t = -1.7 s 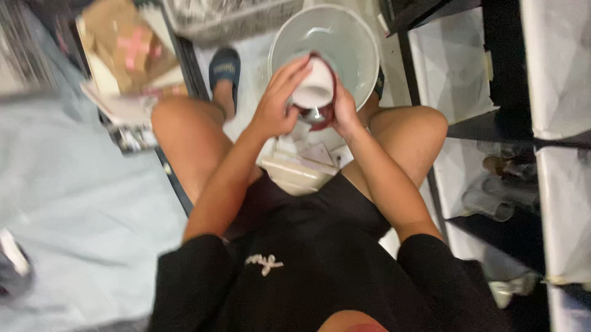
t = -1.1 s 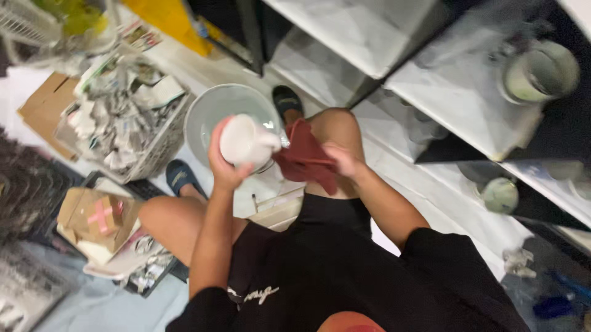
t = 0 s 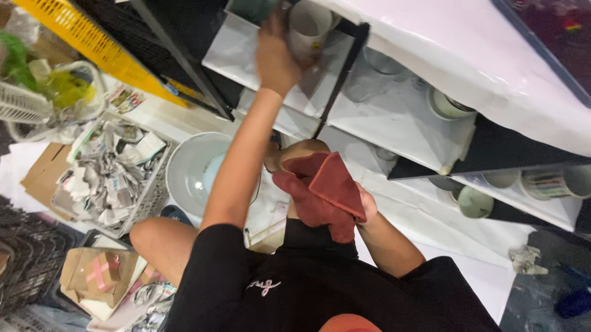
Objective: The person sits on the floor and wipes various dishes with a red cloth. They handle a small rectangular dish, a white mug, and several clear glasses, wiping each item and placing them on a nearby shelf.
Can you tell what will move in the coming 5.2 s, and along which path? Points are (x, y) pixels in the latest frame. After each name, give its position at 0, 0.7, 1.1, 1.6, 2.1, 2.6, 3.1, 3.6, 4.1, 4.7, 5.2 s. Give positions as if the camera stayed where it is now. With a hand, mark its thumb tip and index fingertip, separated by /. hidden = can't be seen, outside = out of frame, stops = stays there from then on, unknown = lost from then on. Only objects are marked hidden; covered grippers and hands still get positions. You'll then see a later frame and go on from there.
red cloth: (321, 192) (361, 211) (350, 199) (296, 207) (250, 181) (216, 167) (227, 153) (200, 146) (155, 200) (221, 186) (231, 205)
tall clear ribbed glass: (371, 74) (370, 45) (365, 80) (217, 152) (225, 175) (214, 211) (225, 179) (220, 185) (203, 205) (226, 191) (214, 205)
left hand: (317, 49)/(282, 5) (388, 72)/(385, 54) (375, 116)/(365, 109) (189, 141)/(186, 150) (197, 167)/(203, 171) (186, 181)/(198, 182) (185, 204)/(203, 188) (180, 200)/(197, 195) (173, 206)/(187, 194) (182, 203)/(191, 200) (183, 197)/(179, 196)
right hand: (334, 193)/(305, 184) (380, 217)/(347, 200) (358, 207)/(335, 182) (289, 202)/(278, 186) (258, 192)/(250, 184) (226, 195)/(216, 174) (220, 187)/(214, 149) (218, 149)/(200, 134) (186, 188)/(176, 185) (231, 200)/(213, 206) (228, 223)/(210, 219)

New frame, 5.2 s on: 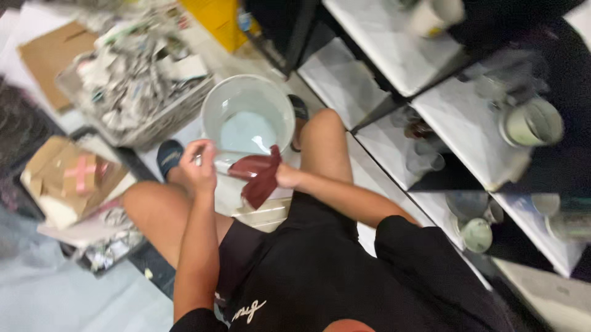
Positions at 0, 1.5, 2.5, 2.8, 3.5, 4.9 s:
red cloth: (259, 175) (242, 143) (254, 148) (291, 106) (243, 123) (261, 139)
tall clear ribbed glass: (233, 164) (214, 133) (190, 142) (218, 137) (249, 155) (224, 131)
left hand: (211, 147)/(207, 143) (202, 131)/(214, 122) (164, 143)/(190, 127) (193, 137)/(226, 127) (218, 139)/(241, 135) (205, 139)/(223, 128)
right hand: (251, 192)/(232, 181) (231, 156)/(216, 140) (241, 150)/(233, 140) (267, 135)/(262, 132) (241, 135)/(238, 129) (252, 147)/(248, 133)

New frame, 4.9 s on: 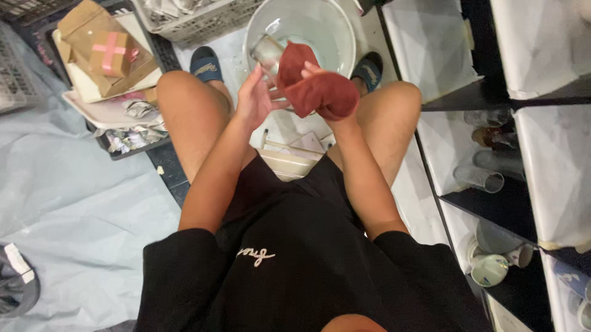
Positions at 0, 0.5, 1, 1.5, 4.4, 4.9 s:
red cloth: (316, 88) (299, 96) (294, 119) (305, 101) (406, 164) (408, 156)
tall clear ribbed glass: (277, 65) (261, 73) (263, 85) (263, 80) (370, 142) (365, 151)
left hand: (255, 68)/(277, 60) (247, 68)/(266, 60) (238, 68)/(262, 56) (244, 66)/(258, 62) outside (345, 171)/(367, 146)
right hand: (304, 93)/(304, 76) (286, 101)/(290, 83) (275, 104)/(280, 97) (283, 94)/(278, 95) (379, 171)/(382, 145) (394, 166)/(381, 141)

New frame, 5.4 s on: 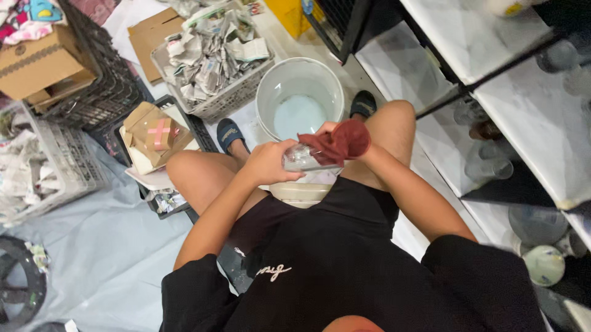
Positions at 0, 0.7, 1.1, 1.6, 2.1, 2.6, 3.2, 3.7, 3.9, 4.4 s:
red cloth: (337, 143) (327, 103) (330, 115) (317, 146) (308, 140) (296, 143) (318, 125) (299, 131) (302, 130) (285, 135)
tall clear ribbed glass: (312, 157) (301, 125) (290, 122) (297, 139) (289, 122) (272, 126) (300, 105) (280, 111) (282, 110) (261, 112)
left hand: (301, 175)/(297, 145) (288, 138)/(283, 115) (281, 136)/(277, 112) (276, 135)/(287, 119) (258, 111)/(269, 101) (265, 113)/(261, 102) (280, 103)/(279, 94) (283, 102)/(277, 98) (284, 104)/(274, 94) (256, 107)/(254, 95)
right hand: (318, 144)/(309, 140) (302, 117)/(293, 87) (310, 124)/(303, 111) (313, 159)/(299, 144) (291, 147)/(287, 117) (279, 144)/(275, 117) (303, 116)/(300, 102) (284, 127)/(283, 112) (285, 127)/(284, 114) (282, 125)/(271, 119)

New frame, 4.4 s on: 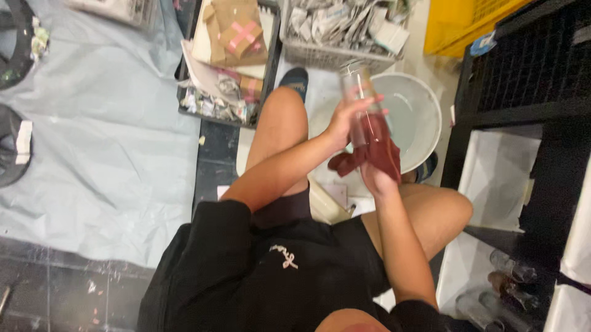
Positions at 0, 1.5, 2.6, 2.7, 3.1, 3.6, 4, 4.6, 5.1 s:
red cloth: (371, 148) (422, 146) (434, 154) (427, 155) (437, 155) (385, 153) (346, 164) (372, 149) (377, 144)
tall clear ribbed glass: (364, 106) (414, 161) (410, 150) (407, 152) (410, 151) (370, 131) (354, 150) (361, 119) (362, 116)
left hand: (368, 100)/(369, 84) (382, 147)/(390, 149) (381, 132)/(382, 138) (373, 131)/(374, 145) (378, 161)/(385, 134) (351, 106)/(370, 80) (355, 142)/(394, 116) (365, 125)/(371, 100) (370, 127)/(368, 93)
right hand: (381, 139)/(369, 121) (459, 147)/(423, 123) (464, 150)/(448, 130) (455, 159)/(444, 139) (450, 156)/(433, 136) (418, 141)/(379, 124) (352, 154)/(338, 138) (344, 148)/(357, 121) (344, 137)/(360, 116)

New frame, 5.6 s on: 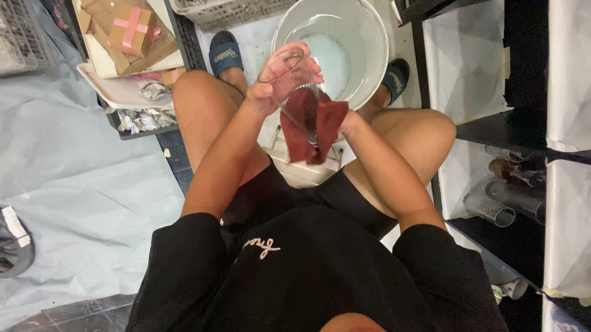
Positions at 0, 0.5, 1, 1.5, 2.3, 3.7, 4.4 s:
red cloth: (312, 124) (332, 95) (380, 64) (349, 108) (346, 97) (315, 116) (316, 113)
tall clear ribbed glass: (297, 94) (296, 58) (311, 72) (311, 91) (317, 85) (290, 81) (293, 82)
left hand: (269, 90)/(306, 51) (304, 68)/(311, 56) (320, 96)/(303, 63) (315, 110)/(312, 77) (314, 102)/(313, 64) (288, 59)/(286, 55) (288, 75)/(294, 44)
right hand: (299, 128)/(293, 111) (317, 89)/(314, 81) (341, 74)/(335, 62) (331, 111)/(328, 109) (333, 108)/(324, 103) (305, 126)/(284, 92) (296, 140)/(292, 82)

